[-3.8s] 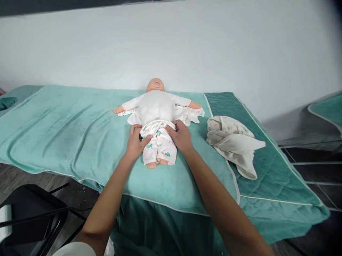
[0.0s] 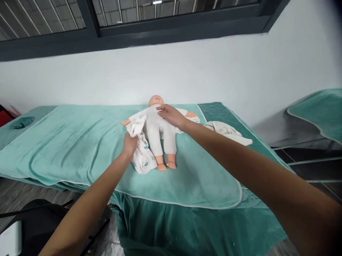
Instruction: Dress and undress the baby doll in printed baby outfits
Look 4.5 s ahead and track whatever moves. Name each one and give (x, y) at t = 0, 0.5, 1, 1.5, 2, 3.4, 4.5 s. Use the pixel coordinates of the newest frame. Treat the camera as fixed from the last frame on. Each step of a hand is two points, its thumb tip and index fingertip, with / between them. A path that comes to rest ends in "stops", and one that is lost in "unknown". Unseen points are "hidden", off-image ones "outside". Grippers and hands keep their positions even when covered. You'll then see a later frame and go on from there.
baby doll: (159, 125) (160, 123) (145, 117) (110, 117) (109, 116) (106, 118) (106, 118)
white baby pants with teal print: (141, 148) (141, 152) (141, 152) (141, 152) (141, 152) (186, 139) (38, 226)
white baby shirt with teal print: (184, 122) (184, 122) (184, 122) (184, 122) (184, 122) (185, 120) (26, 221)
left hand: (139, 136)/(135, 130) (158, 124)/(156, 124) (138, 110)/(142, 114) (102, 116)/(106, 120) (101, 120)/(99, 122) (174, 118)/(175, 103) (20, 234)/(11, 228)
right hand: (158, 113)/(158, 111) (159, 105)/(169, 102) (147, 99)/(156, 97) (115, 105)/(122, 102) (127, 102)/(130, 108) unknown

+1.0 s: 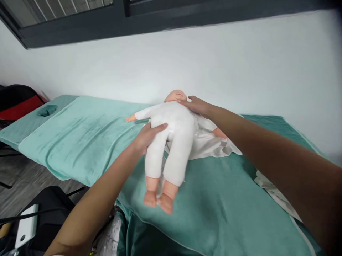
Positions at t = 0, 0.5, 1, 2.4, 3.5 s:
baby doll: (172, 127) (128, 119) (126, 117) (123, 121) (123, 121)
white baby pants with teal print: (159, 168) (159, 168) (159, 168) (277, 222) (49, 216)
white baby shirt with teal print: (208, 146) (208, 146) (208, 146) (254, 160) (38, 216)
left hand: (168, 122)/(169, 124) (119, 118)/(122, 121) (117, 119)/(115, 121) (258, 173)/(276, 149) (31, 229)/(24, 219)
right hand: (178, 101)/(187, 98) (135, 103)/(143, 99) (149, 101)/(151, 107) unknown

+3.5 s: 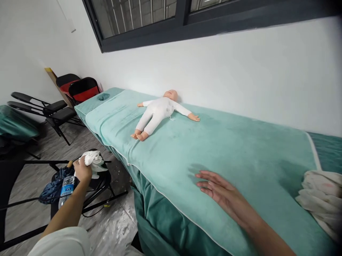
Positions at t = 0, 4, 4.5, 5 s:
cream printed baby shirt: (326, 210) (326, 210) (326, 210) outside
cream printed baby pants: (320, 185) (320, 185) (320, 185) outside

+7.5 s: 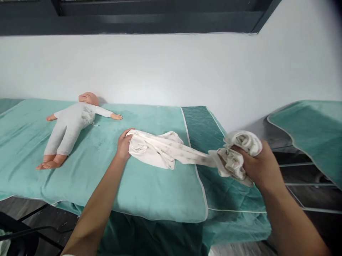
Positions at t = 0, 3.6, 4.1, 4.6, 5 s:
cream printed baby shirt: (158, 149) (149, 149) (149, 150) (150, 150) (139, 155)
cream printed baby pants: (238, 155) (221, 165) stops
left hand: (134, 135)/(134, 130) (117, 138)/(116, 133) (116, 138)/(116, 133) (119, 137)/(118, 134) (137, 144)/(135, 143)

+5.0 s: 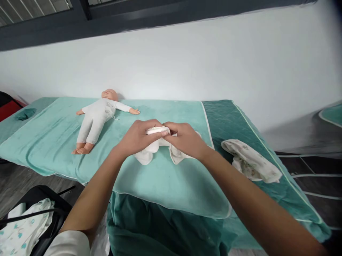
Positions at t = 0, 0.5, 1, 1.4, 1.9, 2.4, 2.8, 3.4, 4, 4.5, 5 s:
baby doll: (99, 113) (99, 113) (99, 113) (99, 113) (99, 113) (99, 113) (99, 113) (99, 113) (99, 113) (100, 114) (111, 109)
cream printed baby shirt: (162, 142) (165, 130) (163, 142) (161, 144) (163, 134) (161, 134) (161, 135) (161, 135) (155, 138) stops
left hand: (160, 132)/(158, 131) (133, 118)/(138, 112) (135, 120)/(136, 116) (149, 128)/(147, 123) (153, 120)/(149, 113) (154, 131)/(148, 124) (138, 152)/(138, 143) (118, 124)/(118, 125) (114, 131)/(114, 126) (89, 121)/(91, 123) (100, 110)/(106, 114)
right hand: (162, 132)/(159, 132) (211, 115)/(196, 113) unknown

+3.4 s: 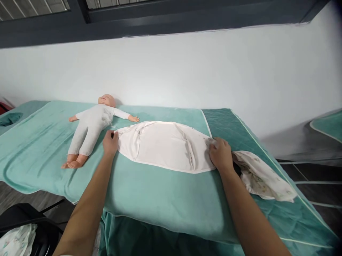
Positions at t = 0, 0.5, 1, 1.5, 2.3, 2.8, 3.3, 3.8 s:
baby doll: (96, 119) (96, 119) (96, 121) (110, 116) (166, 135) (168, 137) (174, 141) (175, 143)
cream printed baby shirt: (163, 146) (156, 148) (156, 148) (156, 148) (156, 148) (142, 149) (145, 148) (145, 148)
left hand: (117, 133)/(117, 134) (112, 142)/(113, 136) (84, 129)/(86, 130) (97, 118)/(104, 122) (152, 136)/(156, 137) (141, 133)/(144, 133) (133, 128)/(134, 130) (128, 126)/(129, 129)
right hand: (212, 145)/(213, 138) (178, 146)/(177, 136) (108, 109)/(117, 106) (115, 95)/(117, 97) (171, 111)/(179, 108) (141, 128)/(141, 122) (142, 128)/(144, 123) (145, 130)/(148, 127)

